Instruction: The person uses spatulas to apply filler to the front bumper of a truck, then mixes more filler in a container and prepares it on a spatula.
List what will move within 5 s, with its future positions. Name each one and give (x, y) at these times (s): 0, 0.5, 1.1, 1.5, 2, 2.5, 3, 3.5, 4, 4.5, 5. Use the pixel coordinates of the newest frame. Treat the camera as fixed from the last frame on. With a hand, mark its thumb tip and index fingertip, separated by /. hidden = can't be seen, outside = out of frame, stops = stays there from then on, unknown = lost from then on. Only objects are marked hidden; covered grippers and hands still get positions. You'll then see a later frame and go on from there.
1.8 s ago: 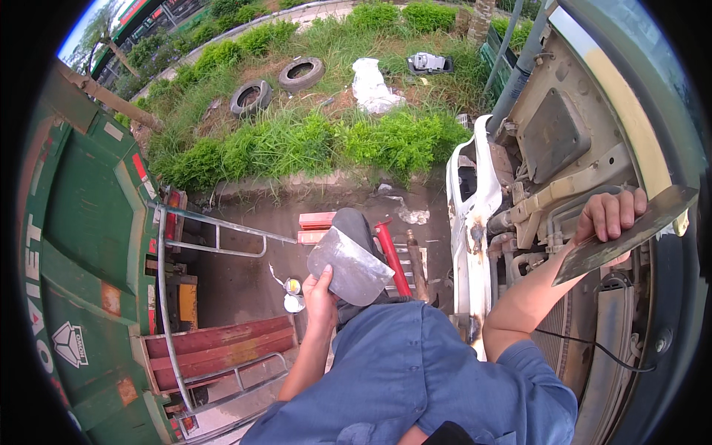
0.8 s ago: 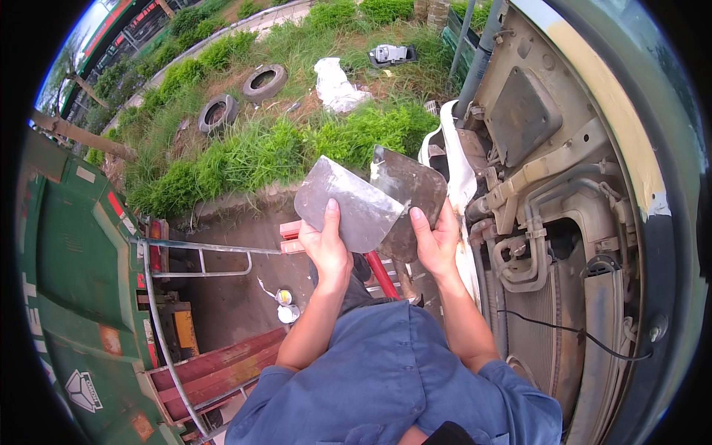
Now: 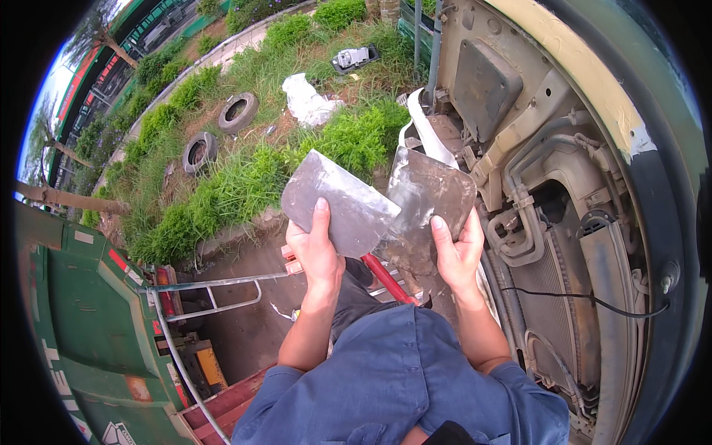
smaller silver metal spatula: (339, 204) (356, 206) (350, 206) (362, 212) (376, 206) (378, 186) (394, 223) (369, 221) (350, 202) (393, 227) (370, 230)
larger dark stained metal spatula: (428, 209) (424, 229) (414, 258) (429, 240) (442, 243) (498, 248) (460, 238) (502, 230) (436, 272) (463, 253) (484, 239)
left hand: (320, 200)/(314, 188) (338, 200)/(335, 191) (331, 202)/(331, 192) (340, 207)/(339, 197) (352, 196)/(351, 186) (368, 199)/(367, 187) (397, 243)/(396, 228) (356, 218)/(356, 204) (337, 203)/(335, 189) (391, 244)/(392, 234) (355, 226)/(357, 217)
right hand: (437, 219)/(442, 199) (436, 237)/(443, 220) (419, 255)/(422, 240) (438, 245)/(442, 232) (451, 249)/(457, 227) (508, 256)/(526, 233) (473, 241)/(481, 218) (501, 246)/(514, 225) (448, 282)/(453, 270) (474, 260)/(484, 237) (485, 254)/(497, 236)

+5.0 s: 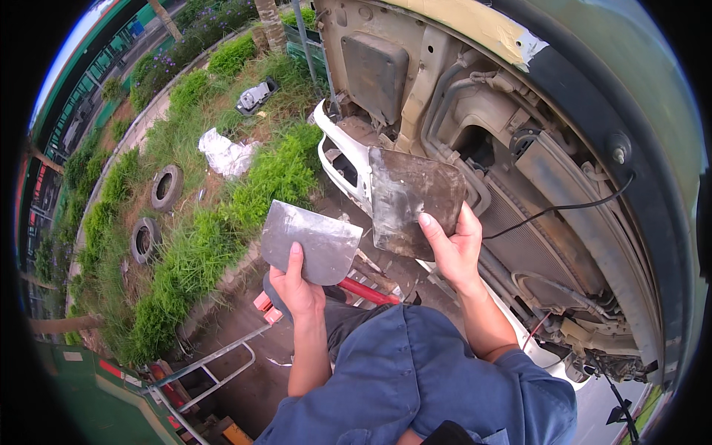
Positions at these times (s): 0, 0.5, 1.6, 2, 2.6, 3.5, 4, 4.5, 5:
smaller silver metal spatula: (310, 243) (337, 238) (296, 271) (293, 268) stops
larger dark stained metal spatula: (416, 202) (393, 245) (402, 261) (412, 190) (448, 18) (457, 20) stops
left hand: (295, 244)/(294, 235) (326, 241)/(322, 226) (286, 270)/(295, 262) (286, 266)/(295, 259) stops
right hand: (423, 216)/(428, 195) (432, 260)/(409, 247) (410, 265)/(407, 251) (426, 209)/(423, 184) (442, 34)/(429, 4) (452, 40)/(438, 9) stops

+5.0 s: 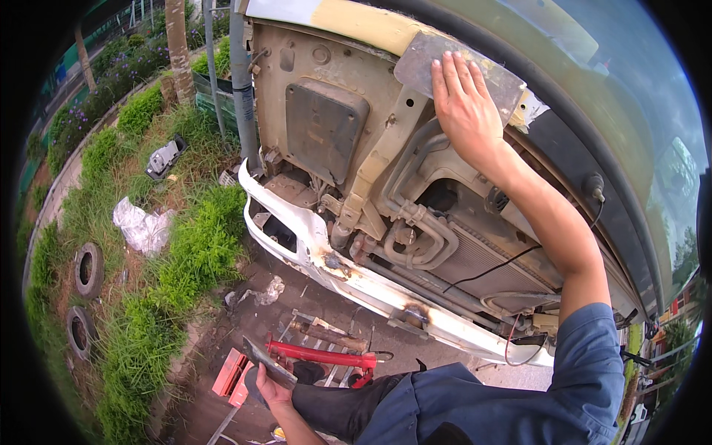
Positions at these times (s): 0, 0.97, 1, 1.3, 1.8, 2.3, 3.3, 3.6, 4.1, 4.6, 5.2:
smaller silver metal spatula: (269, 363) (268, 362) (268, 362) (269, 362) (266, 358) (290, 303) (299, 344) (325, 337) (300, 336) (280, 401) (317, 342)
larger dark stained metal spatula: (454, 74) (451, 76) (451, 75) (447, 74) (378, 137) (404, 227) (429, 254) (403, 299) (403, 352) (291, 335) (378, 327)
left hand: (258, 363)/(269, 350) (258, 363)/(268, 350) (258, 363)/(269, 350) (259, 363)/(269, 350) (259, 363)/(267, 350) (287, 318)/(275, 303) (307, 358)/(285, 342) (324, 346)/(302, 326) (301, 342)/(278, 328) (294, 411)/(245, 413) (327, 352)/(310, 344)

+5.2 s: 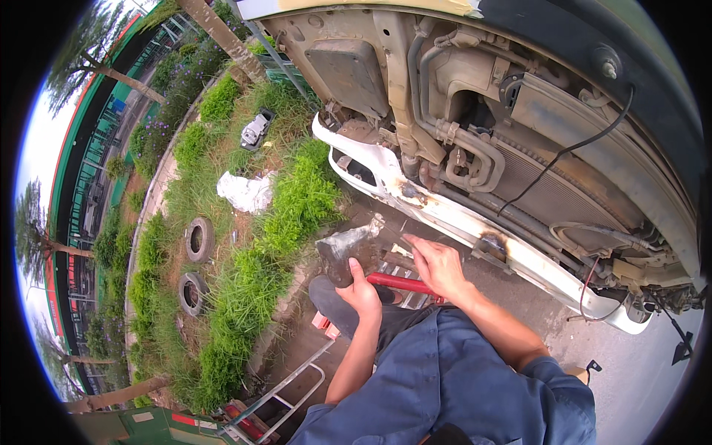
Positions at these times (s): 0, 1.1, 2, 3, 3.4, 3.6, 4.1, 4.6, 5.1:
smaller silver metal spatula: (348, 251) (327, 271) (334, 268) stops
larger dark stained metal spatula: (400, 239) (435, 270) (424, 270) outside outside stops
left hand: (355, 261)/(343, 253) (315, 267)/(313, 266) (330, 269)/(325, 271) (337, 273)/(335, 277) stops
right hand: (416, 256)/(409, 239) (442, 277)/(443, 268) (431, 289)/(427, 286) outside outside stops

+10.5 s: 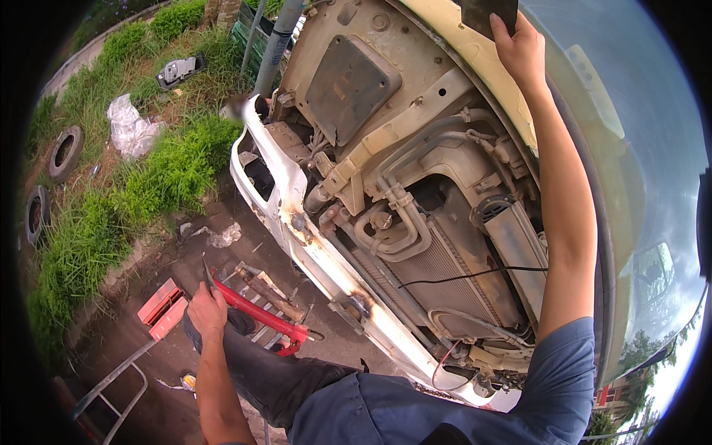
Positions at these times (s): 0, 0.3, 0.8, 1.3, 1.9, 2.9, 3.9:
larger dark stained metal spatula: (487, 14) (489, 15) (422, 136) (323, 315) (541, 57) (505, 27) (502, 53)
right hand: (492, 15)/(497, 10) (495, 14)/(500, 9) (416, 185)/(423, 176) (333, 334)/(341, 333) (507, 68)/(504, 68) (481, 39)/(488, 44) (454, 39)/(480, 45)

